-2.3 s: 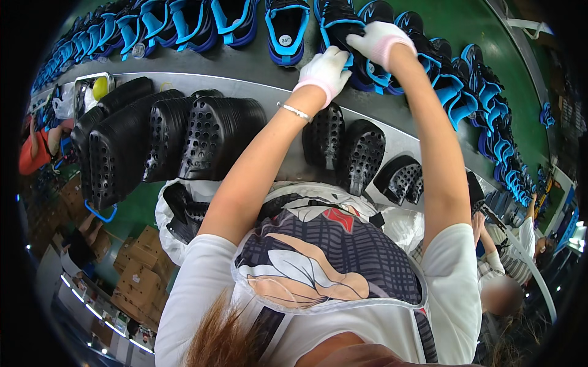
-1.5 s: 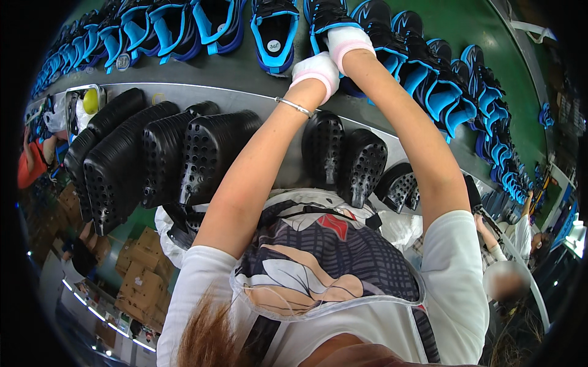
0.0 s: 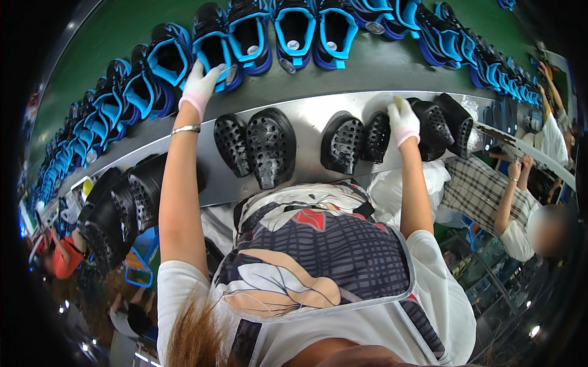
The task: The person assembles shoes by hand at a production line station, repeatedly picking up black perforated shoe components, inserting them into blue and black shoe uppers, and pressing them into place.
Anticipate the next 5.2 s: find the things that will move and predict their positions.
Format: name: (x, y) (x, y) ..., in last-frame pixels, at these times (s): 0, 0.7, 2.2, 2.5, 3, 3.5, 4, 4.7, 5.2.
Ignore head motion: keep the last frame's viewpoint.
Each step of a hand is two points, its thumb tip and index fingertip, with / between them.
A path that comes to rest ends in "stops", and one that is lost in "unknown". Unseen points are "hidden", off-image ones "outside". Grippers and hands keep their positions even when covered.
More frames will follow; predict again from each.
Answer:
black and blue sneaker: (213, 46) (218, 68) (192, 50) (200, 49) (211, 42) (177, 63) (169, 64) (168, 72) (173, 55)
black perforated shoe insert: (343, 142) (340, 140) (245, 61) (223, 46) hidden hidden hidden hidden hidden
left hand: (223, 66)/(213, 56) (206, 96)/(199, 88) (201, 77)/(206, 71) (227, 78)/(219, 74) (225, 83)/(223, 85) (192, 69)/(187, 73) (192, 80)/(181, 73) (185, 82)/(171, 82) (201, 81)/(190, 80)
right hand: (391, 104)/(395, 98) (323, 151)/(330, 136) (220, 82)/(248, 73) (199, 58)/(220, 49) (204, 53)/(216, 50) (248, 75)/(251, 57) (402, 145)/(404, 138) (312, 123)/(311, 109) (182, 68)/(178, 61)

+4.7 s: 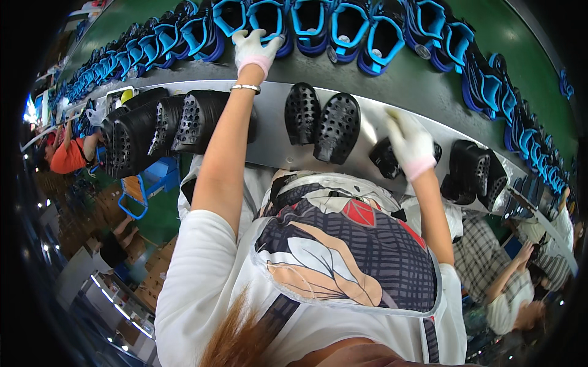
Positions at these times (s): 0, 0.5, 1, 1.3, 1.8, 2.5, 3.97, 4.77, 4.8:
black and blue sneaker: (268, 22) (279, 11) (280, 30) (271, 26) (287, 19) hidden (249, 16) (264, 0) (266, 0)
black perforated shoe insert: hidden hidden (269, 23) (405, 62) (413, 166) hidden hidden hidden hidden
black perforated shoe insert: hidden hidden hidden hidden hidden (308, 110) (277, 65) hidden hidden
left hand: (282, 38)/(265, 33) (296, 45)/(284, 40) (297, 43)/(284, 37) (288, 32)/(279, 25) (307, 34)/(296, 25) (300, 113)/(284, 94) (254, 37)/(267, 40) (288, 34)/(284, 33) (288, 35)/(284, 36)
right hand: (389, 123)/(391, 112) (282, 26)/(280, 18) (276, 13)/(289, 14) (425, 79)/(421, 57) (411, 195)/(424, 170) (382, 159)/(393, 134) (272, 91)/(299, 68) (268, 13)/(279, 11) (268, 13)/(278, 11)

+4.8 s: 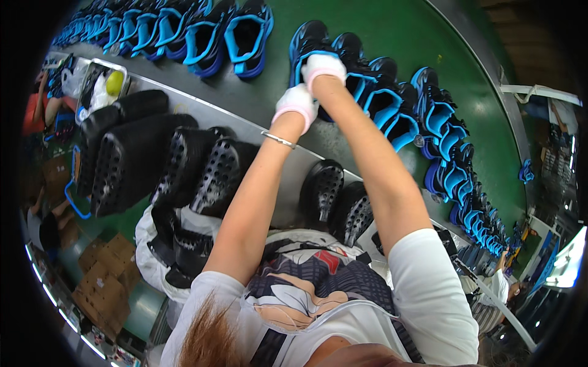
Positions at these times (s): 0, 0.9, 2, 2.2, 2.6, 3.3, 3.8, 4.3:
black and blue sneaker: (311, 53) (301, 54) (268, 51) stops
black perforated shoe insert: hidden hidden (366, 217) (366, 217) (361, 211) (366, 216) (349, 180) (333, 118)
left hand: (315, 100)/(308, 96) (303, 99)/(297, 94) (331, 121)/(331, 95) (328, 140)/(325, 116) (323, 167)/(321, 149) (359, 188)/(370, 189) (345, 177)/(346, 159) (319, 122)/(313, 111)
right hand: (304, 66)/(311, 66) (314, 98)/(320, 91) (383, 159)/(385, 148) (397, 209)/(398, 201) (339, 237)/(356, 212) (366, 249)/(376, 218) (348, 212)/(359, 196) (342, 143)/(355, 140)

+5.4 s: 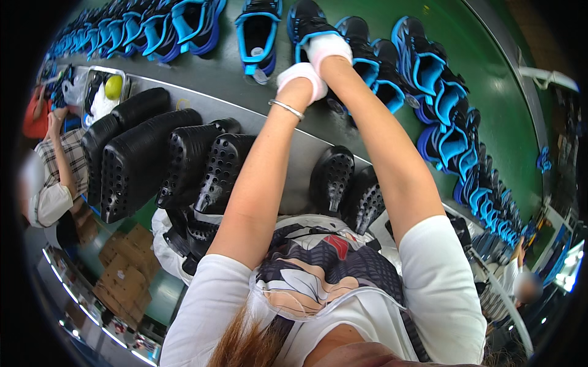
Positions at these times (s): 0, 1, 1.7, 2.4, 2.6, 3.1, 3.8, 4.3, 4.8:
black and blue sneaker: (311, 35) (288, 43) hidden hidden hidden (265, 30) stops
black and blue sneaker: (358, 55) (358, 55) (334, 53) (329, 56) (329, 56) (329, 56) (321, 45) (314, 42) hidden
black perforated shoe insert: hidden hidden (414, 228) (419, 228) (405, 211) (355, 134) hidden hidden hidden
left hand: (318, 86)/(312, 81) (361, 50)/(348, 43) (358, 102)/(345, 91) (379, 161)/(381, 141) (422, 193)/(425, 201) (355, 111)/(348, 102) (350, 103)/(338, 93) (328, 92)/(321, 83) (347, 121)/(350, 109)
right hand: (302, 40)/(312, 40) (355, 209)/(364, 191) (438, 235)/(438, 230) (407, 250)/(424, 237) (402, 252)/(423, 226) (363, 171)/(371, 156) (329, 67)/(331, 67) (311, 69)/(315, 62) (439, 242)/(439, 238)

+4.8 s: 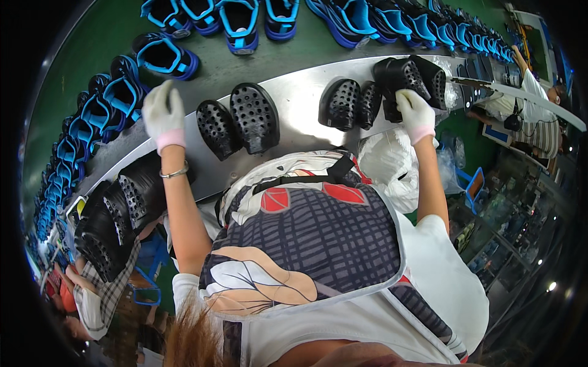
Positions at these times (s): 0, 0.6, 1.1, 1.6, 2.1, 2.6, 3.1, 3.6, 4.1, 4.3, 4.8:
black and blue sneaker: (165, 57) (165, 57) (165, 57) (165, 57) (146, 62) (158, 53) (135, 65) (122, 87) stops
black and blue sneaker: (167, 15) (167, 15) (167, 15) (167, 15) (167, 15) (167, 15) (167, 15) (173, 34) (191, 49) (202, 49) (183, 51)
black and blue sneaker: (177, 11) (177, 11) (177, 11) (177, 11) (177, 11) (177, 11) (184, 14) (213, 17) (250, 21) (235, 25) (235, 25)
black perforated shoe insert: (368, 105) (371, 101) (270, 104) (175, 93) (151, 62) hidden hidden hidden hidden hidden hidden
left hand: (174, 91)/(170, 82) (242, 91)/(240, 82) (261, 84)/(284, 87) (168, 90)/(176, 83) (182, 81)/(164, 72) (180, 76)/(181, 78) (137, 74)/(126, 56) (203, 53)/(197, 51) (183, 39)/(171, 28) (178, 30)/(178, 31) (176, 58)/(162, 50)
right hand: (399, 96)/(398, 94) (366, 125)/(375, 111) (314, 130)/(301, 100) (201, 104)/(214, 86) (157, 61)/(176, 48) (150, 69)/(162, 59) (182, 37)/(186, 26) (230, 42)/(232, 39) (263, 46)/(261, 33) (295, 68)/(295, 52) (354, 116)/(360, 106)

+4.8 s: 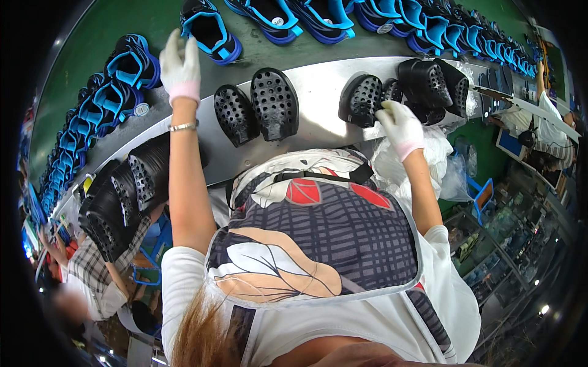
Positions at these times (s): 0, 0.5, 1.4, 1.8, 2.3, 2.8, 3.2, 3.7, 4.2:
black and blue sneaker: (210, 32) (210, 32) (210, 32) (200, 31) (205, 27) (209, 25) (170, 41) (159, 55) (159, 55)
black perforated shoe insert: (362, 100) (361, 99) (227, 96) (201, 48) hidden hidden hidden hidden hidden
left hand: (197, 38)/(182, 30) (232, 77)/(224, 63) (206, 75)/(212, 61) (207, 64)/(197, 56) (227, 56)/(218, 57) (226, 58)/(218, 59) (189, 64)/(181, 60) (230, 70)/(223, 56) (255, 74)/(250, 64)
right hand: (379, 114)/(385, 105) (360, 123)/(369, 99) (238, 116)/(252, 90) (209, 54)/(234, 42) (195, 44)/(209, 36) (195, 42)/(203, 37) (345, 60)/(344, 49) (394, 123)/(401, 111) (386, 119)/(394, 104)

